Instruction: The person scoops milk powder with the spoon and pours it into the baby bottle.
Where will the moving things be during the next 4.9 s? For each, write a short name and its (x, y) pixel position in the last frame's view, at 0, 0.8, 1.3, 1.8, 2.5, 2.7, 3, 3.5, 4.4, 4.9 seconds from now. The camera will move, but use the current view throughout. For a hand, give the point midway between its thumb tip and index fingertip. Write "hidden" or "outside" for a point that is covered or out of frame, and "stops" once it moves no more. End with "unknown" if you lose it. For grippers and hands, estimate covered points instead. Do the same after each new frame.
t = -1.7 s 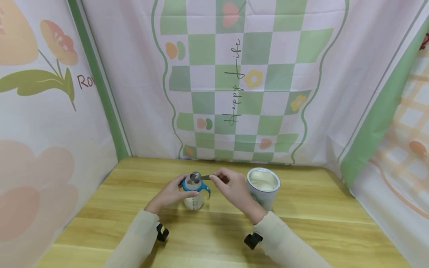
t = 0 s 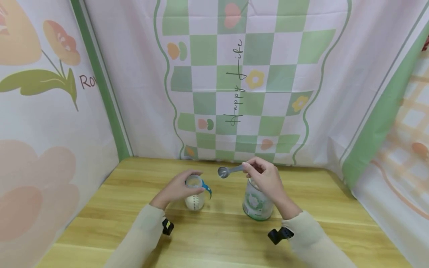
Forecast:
metal measuring spoon: (231, 170) (257, 167) (265, 173) (267, 179) (269, 182) (269, 182) (269, 183) (267, 186) (265, 187) (266, 183)
left hand: (213, 181) (231, 176) (249, 181) (259, 183) (269, 177) (271, 178) (273, 181) stops
right hand: (252, 166) (279, 163) (287, 168) (286, 174) (285, 177) (284, 177) (283, 177) (278, 181) (275, 184) (279, 177)

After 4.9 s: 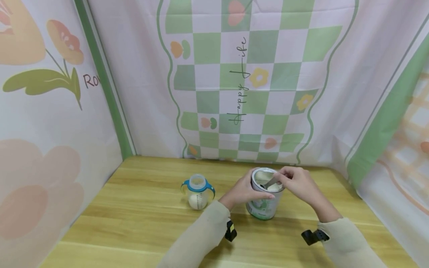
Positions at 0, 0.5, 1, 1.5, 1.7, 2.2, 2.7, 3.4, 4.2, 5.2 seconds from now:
metal measuring spoon: (269, 183) (269, 181) (273, 178) (273, 177) (273, 178) (273, 177) (273, 175) (270, 173) (261, 170) (234, 165)
left hand: (277, 182) (277, 181) (277, 182) (277, 181) (277, 182) (276, 181) (276, 181) (276, 180) (263, 174) (230, 170)
right hand: (283, 177) (288, 173) (296, 170) (296, 170) (296, 171) (297, 170) (296, 168) (294, 167) (284, 163) (257, 158)

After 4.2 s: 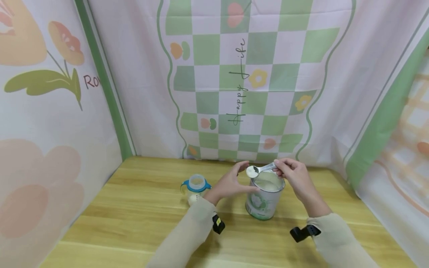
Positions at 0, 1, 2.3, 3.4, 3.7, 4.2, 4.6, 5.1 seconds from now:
metal measuring spoon: (260, 170) (233, 165) (206, 174) (202, 180) stops
left hand: (262, 174) (230, 169) (209, 182) stops
right hand: (283, 163) (256, 159) (228, 170) (219, 182) (219, 187) stops

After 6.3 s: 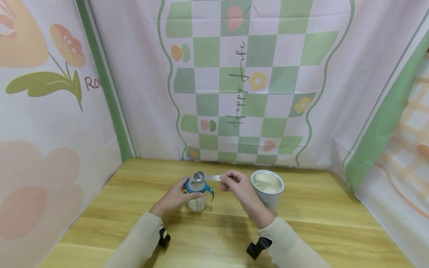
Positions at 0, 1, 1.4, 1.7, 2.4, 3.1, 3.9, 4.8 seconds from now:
metal measuring spoon: (206, 177) (220, 175) (233, 175) (243, 173) (267, 174) (271, 183) (270, 184) (267, 186)
left hand: (208, 185) (208, 186) (210, 183) (215, 177) (236, 176) (261, 183) (273, 183) (275, 183)
right hand: (229, 177) (245, 173) (258, 172) (269, 170) (291, 172) (288, 180) (284, 181) (279, 182)

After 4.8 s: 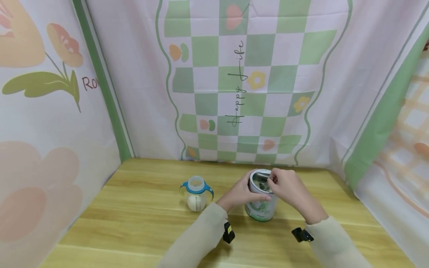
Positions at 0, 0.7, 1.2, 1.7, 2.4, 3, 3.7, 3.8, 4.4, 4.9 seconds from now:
metal measuring spoon: (267, 185) (261, 186) (263, 187) (266, 185) (269, 182) (268, 181) (273, 181) (273, 181) (273, 181) (273, 178)
right hand: (279, 181) (270, 185) (273, 184) (280, 181) (286, 179) (287, 177) (296, 177) (296, 177) (296, 176) (296, 173)

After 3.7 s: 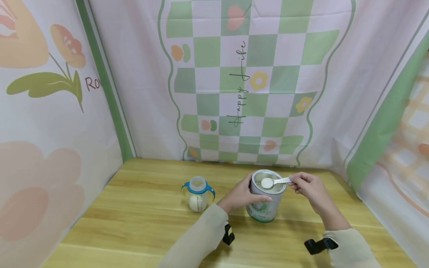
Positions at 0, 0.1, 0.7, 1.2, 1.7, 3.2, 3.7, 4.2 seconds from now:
metal measuring spoon: (275, 182) (275, 182) (275, 182) (275, 178) (272, 176) (235, 170) (221, 169) (211, 171)
left hand: (275, 184) (275, 184) (274, 185) (274, 184) (273, 181) (229, 170) (213, 177) (211, 184)
right hand: (298, 177) (298, 177) (298, 177) (298, 173) (296, 171) (258, 165) (243, 165) (232, 167)

